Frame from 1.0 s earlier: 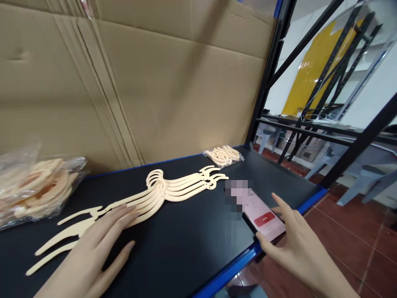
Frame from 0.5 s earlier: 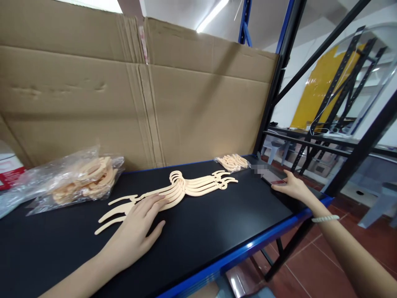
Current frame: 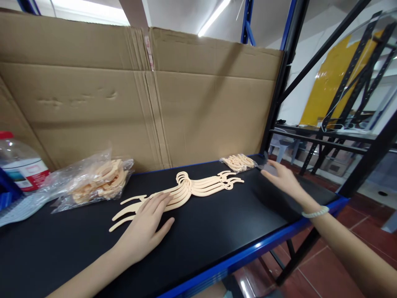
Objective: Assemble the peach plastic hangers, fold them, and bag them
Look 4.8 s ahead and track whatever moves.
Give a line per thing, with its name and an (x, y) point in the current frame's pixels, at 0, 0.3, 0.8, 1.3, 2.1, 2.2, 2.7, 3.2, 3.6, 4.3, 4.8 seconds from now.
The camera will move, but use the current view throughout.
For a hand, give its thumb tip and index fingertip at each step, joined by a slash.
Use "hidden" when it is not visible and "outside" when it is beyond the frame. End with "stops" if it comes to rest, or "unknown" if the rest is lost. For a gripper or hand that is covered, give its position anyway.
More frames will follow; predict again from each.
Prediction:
peach folding hanger: (191, 195) (191, 194) (188, 184) (188, 183) (187, 183) (187, 183) (187, 183) (187, 183) (187, 183) (186, 178) (186, 173)
peach folding hanger: (190, 190) (190, 189) (188, 180) (187, 180) (183, 180) stops
peach folding hanger: (190, 186) (189, 185) (187, 177) (187, 177) (183, 177) stops
peach folding hanger: (189, 181) (188, 180) (186, 173) stops
left hand: (171, 218)/(174, 198) (174, 208)/(173, 190) (174, 192)/(173, 180) (173, 192)/(173, 180) (175, 213)/(182, 205) (175, 213)/(182, 206) (172, 214)/(181, 206) (171, 216)/(180, 208) (170, 216)/(180, 207) (167, 210)/(172, 201) (155, 193)/(146, 184)

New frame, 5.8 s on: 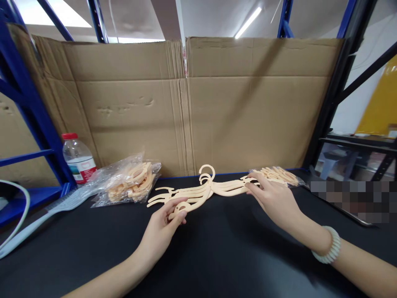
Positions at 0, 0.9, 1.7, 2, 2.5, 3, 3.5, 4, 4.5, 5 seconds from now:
peach folding hanger: (211, 188) (209, 186) (219, 238) (213, 233) (214, 239) (213, 236) (211, 236) stops
left hand: (189, 209)/(188, 199) (188, 209)/(188, 199) (202, 217)/(200, 214) (201, 216)/(199, 212) (206, 227)/(207, 210) (204, 223)/(204, 214) (203, 226)/(203, 212) (201, 233)/(209, 219) (198, 227)/(205, 215) (187, 220)/(196, 212)
right hand: (252, 187)/(248, 187) (244, 192)/(239, 183) (231, 207)/(235, 209) (224, 232)/(216, 231) (222, 242)/(209, 233) (223, 234)/(218, 238) (225, 236)/(213, 232) (223, 243)/(209, 221) (227, 233)/(213, 218) (245, 193)/(238, 188)

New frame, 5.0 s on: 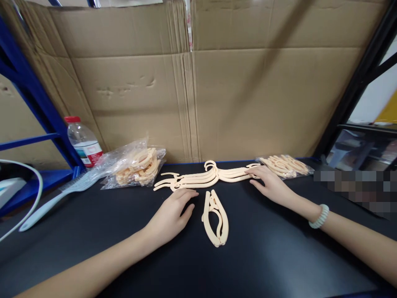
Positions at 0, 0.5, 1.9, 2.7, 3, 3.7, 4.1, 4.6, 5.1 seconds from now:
peach folding hanger: (218, 178) (218, 178) (226, 160) (216, 172) (218, 170) (217, 171) (225, 221) (222, 228) (223, 221)
left hand: (192, 204)/(201, 196) (192, 204)/(201, 199) (190, 190)/(189, 188) (190, 193)/(191, 179) (189, 191)/(189, 179) (189, 189)/(189, 179) (198, 194)/(195, 181) (207, 204)/(205, 193) (210, 214)/(207, 187)
right hand: (251, 179)/(244, 175) (250, 181)/(243, 179) (256, 170)/(254, 170) (257, 176)/(247, 174) (267, 169)/(259, 164) (253, 178)/(249, 171) (247, 188)/(249, 182) (237, 223)/(225, 213) (237, 219)/(225, 207)

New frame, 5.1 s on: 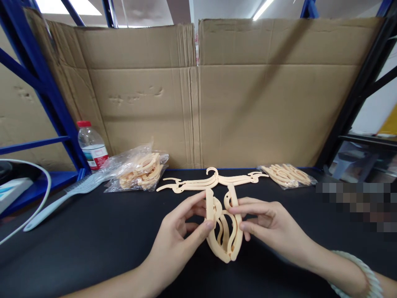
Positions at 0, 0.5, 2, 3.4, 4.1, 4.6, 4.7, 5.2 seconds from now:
peach folding hanger: (219, 229) (219, 229) (208, 213) stops
peach folding hanger: (225, 228) (224, 229) (230, 212) stops
left hand: (212, 220)/(210, 193) (213, 217)/(212, 200) (207, 236)/(221, 223) (193, 199)/(194, 202) (187, 203)/(192, 204) (191, 198)/(193, 200) (193, 199)/(193, 201) (193, 195)/(188, 203)
right hand: (238, 227)/(227, 214) (238, 229)/(235, 221) (236, 231)/(227, 203) (249, 193)/(247, 194) (248, 195)/(246, 195) (246, 193)/(251, 198) (246, 192)/(253, 199) (261, 178)/(256, 179)

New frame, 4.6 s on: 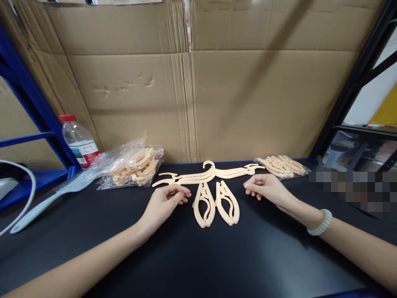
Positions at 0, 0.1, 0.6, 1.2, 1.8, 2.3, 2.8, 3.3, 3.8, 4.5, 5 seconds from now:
peach folding hanger: (215, 175) (215, 175) (215, 175) (215, 175) (217, 169) (225, 152) (219, 170) (214, 171) (214, 172) (220, 198) (222, 231)
left hand: (187, 192)/(190, 194) (189, 193)/(189, 195) (189, 190)/(184, 198) (187, 189)/(187, 185) (185, 198)/(189, 193) (186, 198)/(188, 194) (191, 195)/(181, 172) (189, 191)/(189, 181) (187, 190)/(187, 181) (188, 189)/(185, 177) (210, 206)/(209, 197)
right hand: (243, 185)/(247, 190) (242, 185)/(249, 190) (258, 170)/(253, 172) (247, 177)/(243, 174) (251, 170)/(250, 171) (259, 162)/(256, 164) (260, 175)/(257, 174) (258, 179)/(251, 177) (262, 178)/(253, 176) (254, 183)/(247, 176) (237, 218)/(239, 215)

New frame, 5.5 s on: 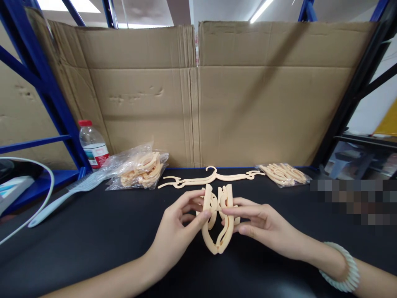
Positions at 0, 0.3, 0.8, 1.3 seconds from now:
peach folding hanger: (218, 223) (217, 220) (234, 211) (246, 207)
left hand: (211, 210)/(209, 195) (211, 212)/(210, 195) (211, 216)/(215, 200) (221, 259)/(231, 220)
right hand: (239, 230)/(223, 213) (242, 235)/(223, 215) (247, 209)/(231, 198) (248, 219)/(239, 199)

